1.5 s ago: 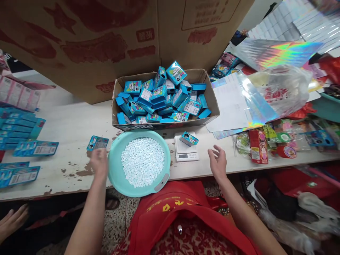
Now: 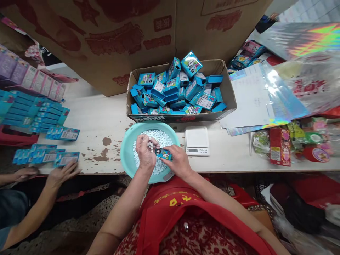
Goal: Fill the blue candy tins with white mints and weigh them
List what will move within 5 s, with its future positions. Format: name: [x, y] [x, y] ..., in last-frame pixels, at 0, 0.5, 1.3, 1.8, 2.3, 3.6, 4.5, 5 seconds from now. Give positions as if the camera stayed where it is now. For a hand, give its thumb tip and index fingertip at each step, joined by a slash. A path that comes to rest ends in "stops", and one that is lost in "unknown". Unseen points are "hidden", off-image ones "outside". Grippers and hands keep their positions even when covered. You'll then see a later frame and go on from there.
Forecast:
blue candy tin: [163, 154] [193, 142] [203, 135] [203, 135] [203, 135] [170, 147] [200, 139] [199, 136]
left hand: [149, 135]/[148, 139] [156, 151]/[156, 148] [164, 159]/[164, 156] [165, 161]/[164, 161] [161, 163]/[160, 161] [151, 135]/[160, 136] [159, 146]/[159, 142] [158, 88]/[150, 84]
right hand: [161, 157]/[161, 149] [190, 144]/[193, 137] [222, 150]/[226, 148] [219, 157]/[222, 154] [214, 153]/[215, 150] [170, 151]/[171, 143] [200, 142]/[204, 137] [204, 142]/[211, 133]

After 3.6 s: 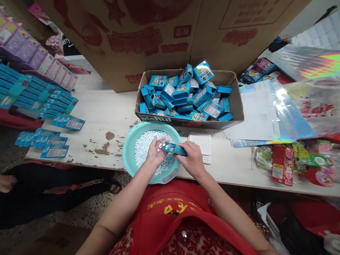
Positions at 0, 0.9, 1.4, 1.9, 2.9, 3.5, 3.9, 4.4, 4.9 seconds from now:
blue candy tin: [174, 149] [205, 145] [204, 141] stops
blue candy tin: [169, 91] [169, 91] [168, 88] [161, 82] [225, 166] stops
left hand: [156, 134]/[165, 136] [162, 146]/[162, 142] [169, 89]/[162, 84] [157, 86]/[150, 80] [161, 163]/[163, 162] [186, 143]/[184, 142] [202, 136]/[206, 139] [167, 150]/[166, 148] [164, 156]/[162, 156]
right hand: [174, 152]/[176, 145] [205, 148]/[209, 143] [208, 149]/[216, 141] [229, 166]/[233, 163] [225, 166]/[230, 163] [223, 165]/[226, 162] stops

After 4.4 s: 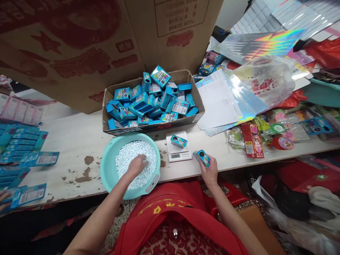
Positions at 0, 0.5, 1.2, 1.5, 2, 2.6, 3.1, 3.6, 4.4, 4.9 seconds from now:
blue candy tin: [179, 141] [179, 141] [179, 141] [179, 141] [179, 141] [179, 141] [179, 141] [179, 141] [180, 141] [149, 161]
handful of white mints: hidden hidden hidden hidden hidden hidden hidden hidden [140, 169] [127, 161]
left hand: [147, 161]/[147, 158] [142, 168]/[142, 168] [170, 138]/[178, 138] [166, 139]/[170, 137] [148, 157]/[149, 157] [149, 170]/[150, 167] [144, 167]/[146, 165] [174, 143]/[177, 132] [144, 162]/[142, 168] [115, 146]/[127, 157]
right hand: [201, 159]/[204, 155] [200, 159]/[205, 155] [200, 159]/[204, 155] [200, 159]/[204, 154] [200, 159]/[205, 155] [199, 159]/[205, 154] [199, 158]/[204, 155] [199, 158]/[205, 154] [176, 143]/[181, 138] [146, 166]/[147, 158]

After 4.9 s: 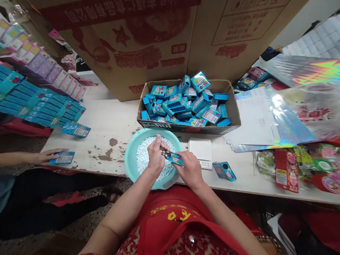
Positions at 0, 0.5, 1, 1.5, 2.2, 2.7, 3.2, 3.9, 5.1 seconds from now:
blue candy tin: [173, 157] [180, 155] [204, 147] stops
left hand: [158, 134]/[162, 147] [155, 136]/[158, 148] [166, 156]/[165, 152] [165, 150]/[164, 149] [197, 140]/[198, 137] [161, 162]/[162, 163] [167, 156]/[168, 157] [178, 146]/[180, 141] [118, 140]/[115, 135]
right hand: [173, 161]/[175, 154] [181, 159]/[183, 151] [203, 148]/[209, 142] [220, 170]/[235, 166] [222, 168]/[227, 169] [223, 169]/[228, 169] [223, 169]/[227, 169] [224, 168]/[228, 169] [222, 172]/[230, 176]

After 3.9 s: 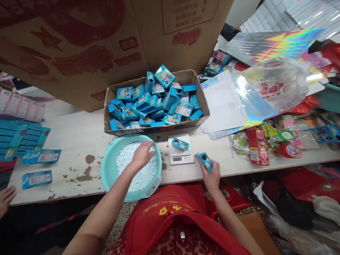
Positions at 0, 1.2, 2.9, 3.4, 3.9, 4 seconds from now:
blue candy tin: [204, 161] [199, 171] hidden outside [160, 250] [161, 243]
left hand: [154, 151]/[156, 144] [89, 159]/[85, 154] unknown
right hand: [202, 162]/[207, 160] [197, 168]/[206, 169] unknown

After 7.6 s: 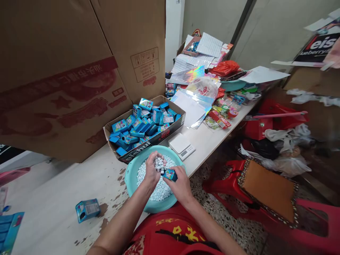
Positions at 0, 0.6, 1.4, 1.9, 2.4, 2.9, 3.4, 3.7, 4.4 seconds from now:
blue candy tin: [169, 174] [171, 171] [166, 167] [171, 167] [176, 167] [173, 166] [192, 175] [187, 178] [169, 176]
handful of white mints: [159, 164] [161, 164] hidden hidden [169, 158] [168, 156] hidden hidden hidden
right hand: [166, 177]/[168, 170] [166, 174]/[169, 168] [159, 173]/[166, 165] unknown

